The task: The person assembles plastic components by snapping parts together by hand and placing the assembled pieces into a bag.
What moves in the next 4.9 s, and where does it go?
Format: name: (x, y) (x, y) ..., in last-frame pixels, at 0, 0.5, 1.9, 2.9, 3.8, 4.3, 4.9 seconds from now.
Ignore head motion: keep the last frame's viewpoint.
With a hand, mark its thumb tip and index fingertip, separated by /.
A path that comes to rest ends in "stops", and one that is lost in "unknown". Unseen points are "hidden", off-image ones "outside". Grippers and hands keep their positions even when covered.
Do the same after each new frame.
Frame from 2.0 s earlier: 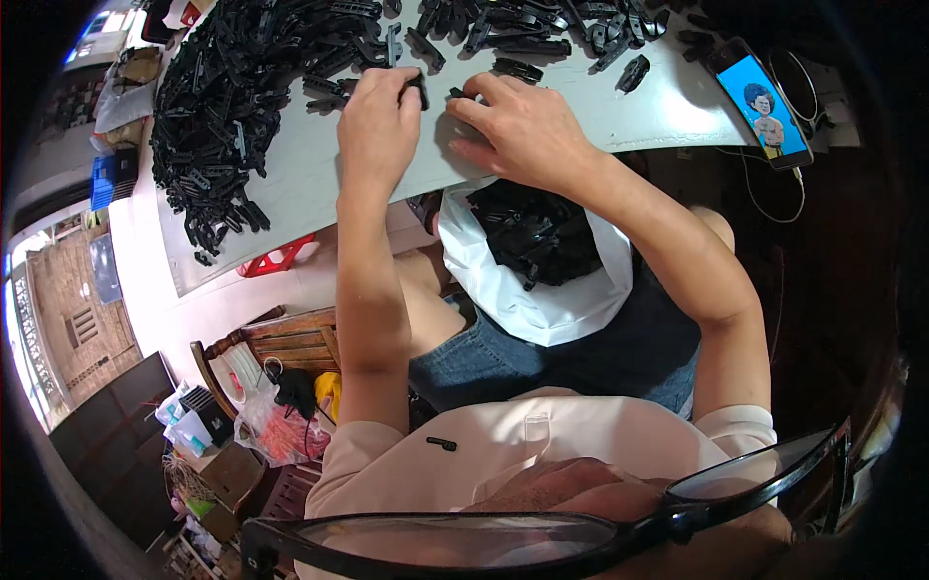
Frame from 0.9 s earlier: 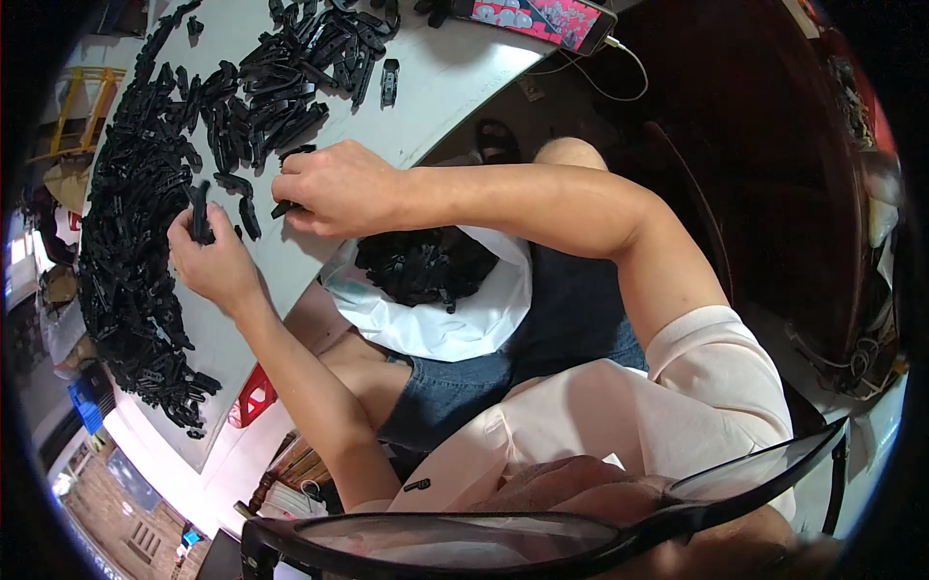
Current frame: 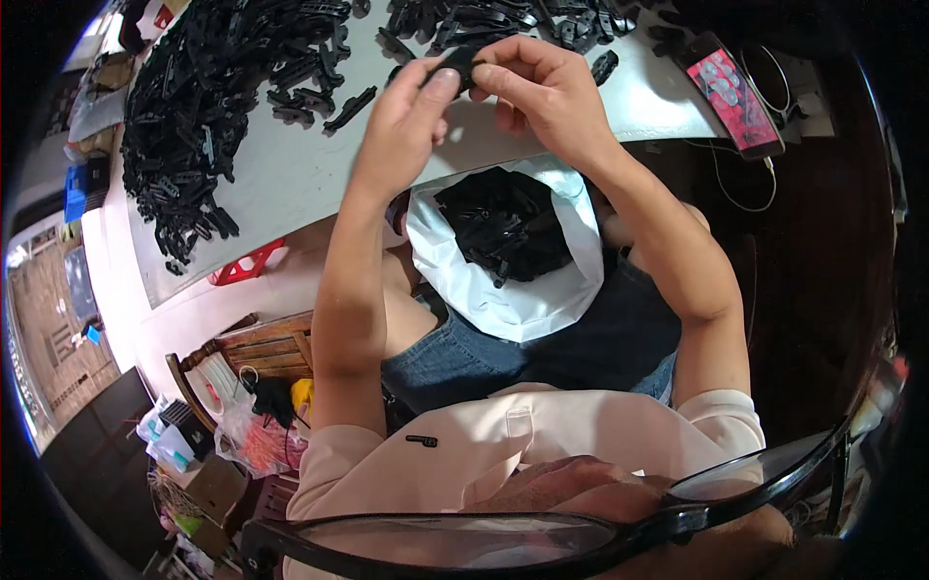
black plastic clip half: (451, 64) (458, 88) hidden hidden hidden hidden hidden
black plastic clip half: (350, 110) (350, 110) (404, 72) (451, 102) hidden hidden hidden
black plastic clip half: hidden hidden (506, 85) (466, 104) hidden hidden hidden
black plastic clip half: hidden (387, 49) (387, 49) (387, 49) (387, 49) (384, 56) (409, 61)
black plastic clip half: hidden (382, 90) (382, 90) (382, 90) (382, 90) (394, 97) (442, 86)
left hand: (451, 75)/(458, 65) (472, 101)/(467, 89) (401, 84)/(410, 67) (470, 121)/(462, 91) (383, 64)/(383, 49) (401, 55)/(391, 46) (406, 67)/(407, 51)
right hand: (480, 73)/(473, 75) (483, 87)/(480, 78) (490, 94)/(494, 72) (477, 101)/(480, 96) (465, 194)/(485, 168) (405, 133)/(403, 107) (460, 92)/(460, 66)

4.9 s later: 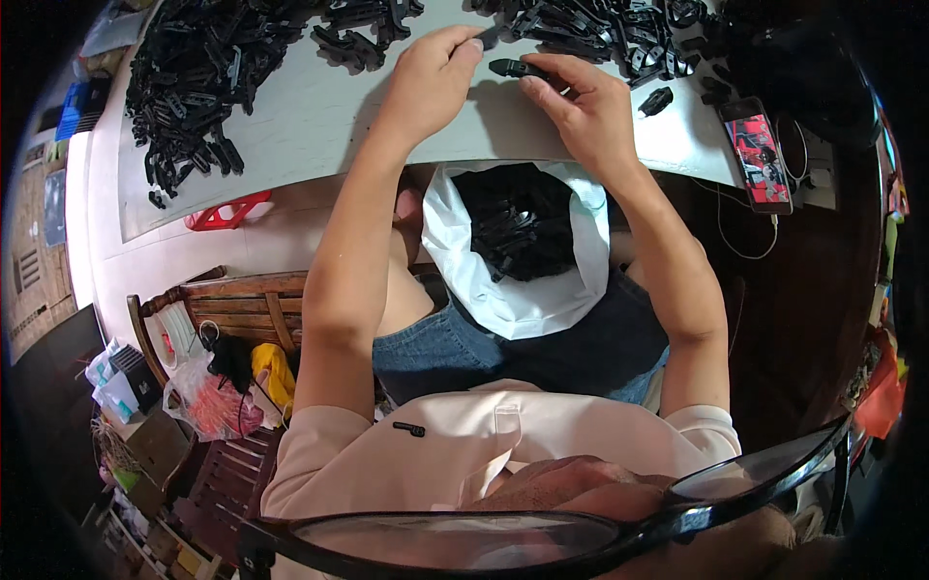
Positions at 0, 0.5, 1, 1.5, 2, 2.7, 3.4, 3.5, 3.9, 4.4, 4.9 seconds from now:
black plastic clip half: (485, 38) (506, 77) (518, 133) hidden hidden hidden hidden hidden hidden hidden hidden
black plastic clip half: (523, 71) (521, 82) (523, 137) hidden hidden hidden hidden hidden hidden hidden hidden
black plastic clip half: hidden hidden hidden hidden (486, 42) (501, 37) (554, 58) (571, 84) (558, 114) (532, 157) hidden
black plastic clip half: (655, 101) (655, 101) (655, 101) (655, 101) (655, 101) (661, 83) (593, 94) (578, 105) (568, 124) (535, 164) hidden
black plastic clip half: hidden hidden hidden hidden (537, 46) (554, 56) stops
left hand: (477, 43)/(476, 28) (516, 87)/(514, 79) (522, 109)/(513, 105) (523, 23)/(507, 12) (471, 53)/(464, 34) (484, 54)/(488, 37) (545, 72)/(544, 55) (552, 100)/(558, 72) (556, 138)/(552, 112) (528, 133)/(512, 123) (530, 96)/(520, 73)
right hand: (525, 82)/(530, 58) (528, 91)/(527, 79) (538, 132)/(533, 123) (571, 61)/(572, 40) (560, 89)/(561, 64) (650, 80)/(672, 71) (607, 109)/(612, 88) (586, 122)/(591, 100) (576, 136)/(584, 114) (559, 171)/(567, 153) (553, 96)/(569, 66)

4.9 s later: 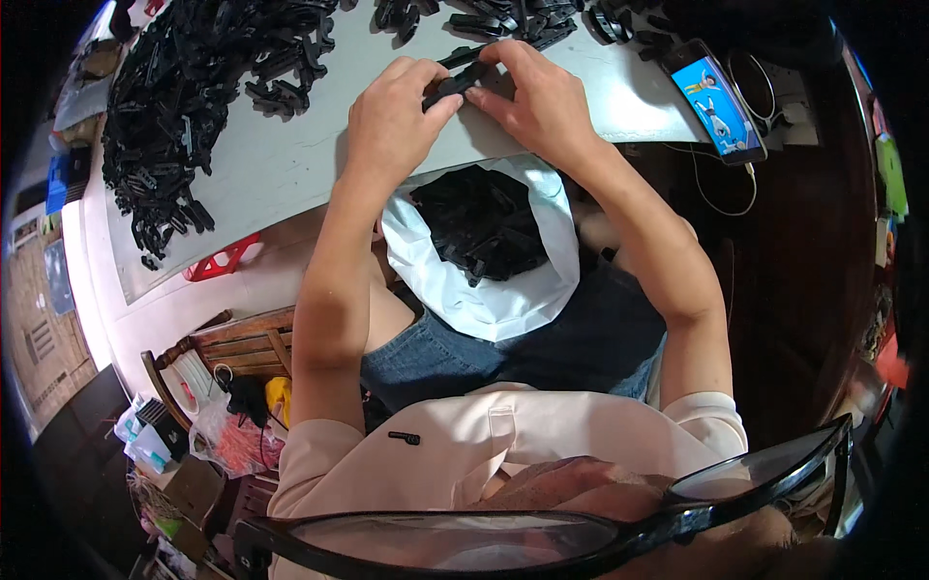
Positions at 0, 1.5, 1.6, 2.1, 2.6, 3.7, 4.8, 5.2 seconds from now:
black plastic clip half: (451, 87) (421, 80) (417, 83) (447, 67) (460, 105) hidden hidden hidden
black plastic clip half: hidden (480, 80) (489, 78) (463, 92) (464, 111) hidden hidden hidden
black plastic clip half: (462, 57) (462, 57) (462, 57) (462, 57) (462, 57) (473, 45) (487, 55) (501, 77)
black plastic clip half: hidden hidden hidden hidden hidden (603, 27) (509, 78) (509, 82)
left hand: (454, 99)/(439, 78) (413, 58)/(424, 52) (407, 56)/(427, 53) (445, 71)/(454, 63) (469, 119)/(468, 103) (498, 75)/(474, 43) (487, 79)/(483, 53) (506, 99)/(497, 76)
right hand: (475, 93)/(485, 59) (486, 97)/(489, 70) (483, 90)/(485, 62) (475, 86)/(466, 75) (482, 99)/(480, 104) (589, 27)/(600, 22) (511, 58)/(514, 78) (514, 65)/(516, 74)

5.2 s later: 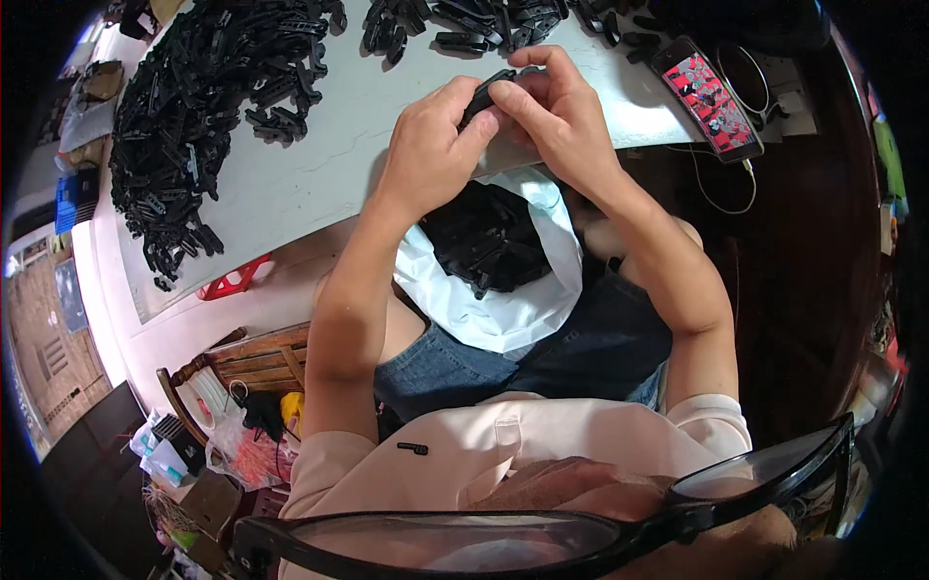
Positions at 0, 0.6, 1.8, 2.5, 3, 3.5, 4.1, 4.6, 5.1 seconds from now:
black plastic clip half: (486, 94) (471, 195) hidden hidden hidden hidden hidden hidden hidden
black plastic clip half: (495, 99) (474, 199) hidden hidden hidden hidden hidden hidden hidden
black plastic clip half: hidden (527, 76) (437, 82) (399, 116) (396, 98) (429, 79) (432, 101) (455, 198) hidden
black plastic clip half: hidden hidden hidden (457, 45) (468, 56) (445, 88) (437, 104) (456, 201) hidden
black plastic clip half: hidden hidden hidden hidden hidden hidden hidden (440, 68) (459, 72)
left hand: (493, 116)/(483, 93) (459, 107)/(459, 101) (437, 121)/(433, 78) (411, 115)/(400, 99) (391, 109)/(388, 94) (414, 97)/(419, 80) (440, 122)/(431, 101) (353, 93)/(332, 85) (344, 99)/(334, 85)
right hand: (497, 82)/(501, 90) (470, 176)/(504, 169) (454, 95)/(455, 87) (464, 52)/(457, 28) (468, 63)/(463, 42) (428, 100)/(432, 113) (437, 97)/(443, 108) (442, 150)/(455, 148) (465, 79)/(460, 59)

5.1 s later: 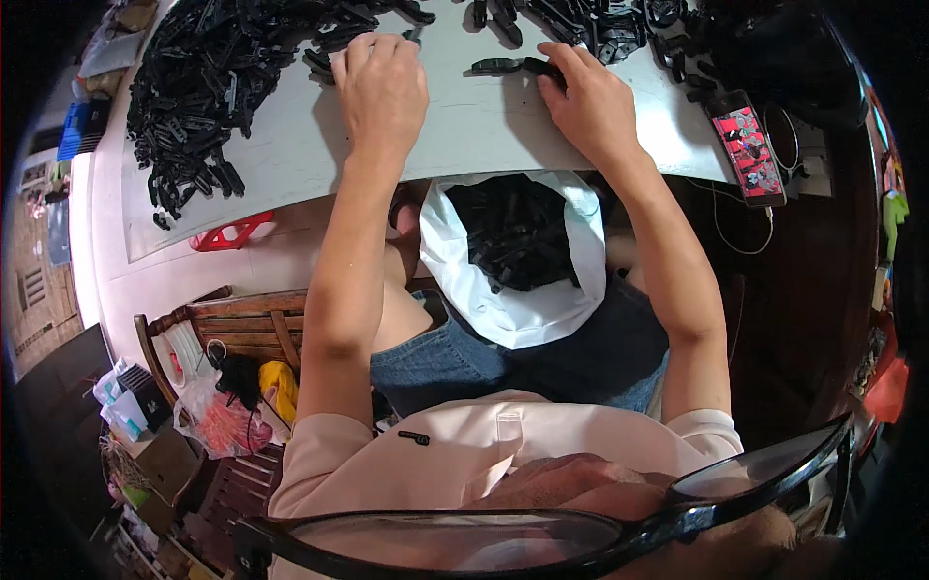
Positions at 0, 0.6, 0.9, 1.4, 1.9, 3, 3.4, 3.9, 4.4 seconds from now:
black plastic clip half: (495, 65) (495, 65) (495, 65) (495, 65) (495, 65) (513, 67) (517, 77) (517, 88) (517, 88)
black plastic clip half: (409, 36) (443, 44) (465, 44) (497, 80) (501, 90) hidden hidden hidden hidden
black plastic clip half: (544, 70) (558, 68) (550, 78) (525, 84) (527, 94) hidden hidden hidden hidden
black plastic clip half: hidden hidden hidden (399, 62) (399, 62) (442, 57) (484, 71) (488, 64) (507, 85)
left hand: (416, 65)/(410, 48) (436, 58)/(430, 45) (448, 55)/(450, 47) (506, 99)/(509, 91) (500, 99)/(506, 92) (449, 65)/(427, 48) (497, 87)/(494, 73) (489, 74)/(488, 60) (515, 99)/(508, 82)
right hand: (543, 78)/(541, 58) (554, 83)/(553, 73) (563, 70)/(543, 72) (518, 89)/(518, 95) (513, 95)/(510, 97) (515, 84)/(515, 71) (521, 83)/(508, 71) (522, 91)/(511, 81) (531, 91)/(521, 79)

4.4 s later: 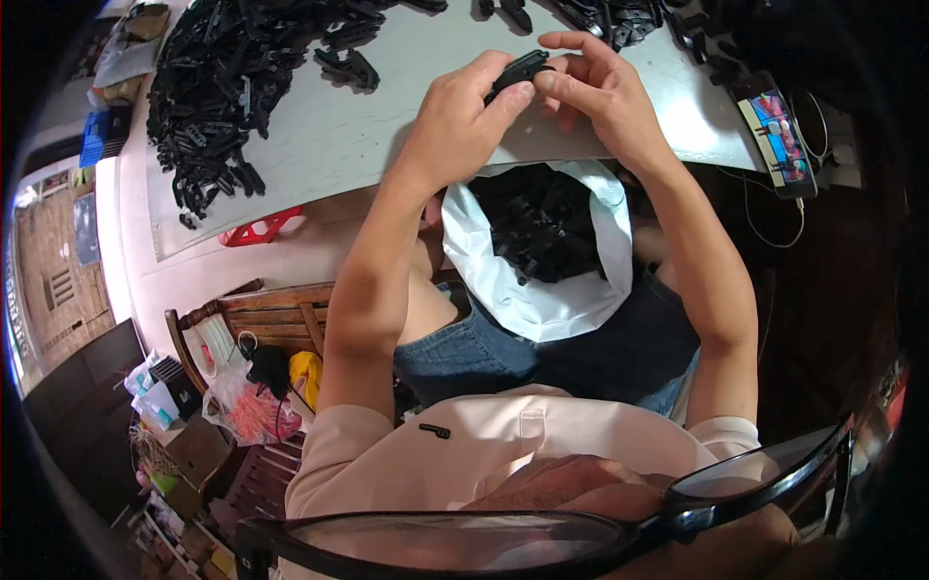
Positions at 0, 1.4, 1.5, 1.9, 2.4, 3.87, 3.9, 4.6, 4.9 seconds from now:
black plastic clip half: hidden hidden hidden (537, 66) (489, 58) (539, 184) (539, 184) hidden hidden
black plastic clip half: hidden hidden hidden hidden (588, 71) (541, 189) (541, 189) hidden hidden
black plastic clip half: hidden hidden hidden hidden hidden (475, 64) (475, 64) (438, 65) (483, 52)
black plastic clip half: hidden hidden hidden hidden (527, 47) (527, 47) (527, 47) (560, 61) (531, 77)
left hand: (526, 87)/(518, 70) (514, 69)/(491, 28) (518, 69)/(496, 25) (522, 77)/(531, 38) (507, 64)/(490, 58) (486, 95)/(496, 93) (473, 83)/(483, 75) (446, 73)/(433, 59) (473, 66)/(487, 53)
right hand: (541, 78)/(531, 66) (566, 66)/(570, 52) (570, 65)/(574, 53) (551, 73)/(554, 52) (593, 76)/(583, 55) (534, 135)/(548, 138) (535, 124)/(546, 121) (558, 66)/(556, 43) (536, 82)/(532, 77)

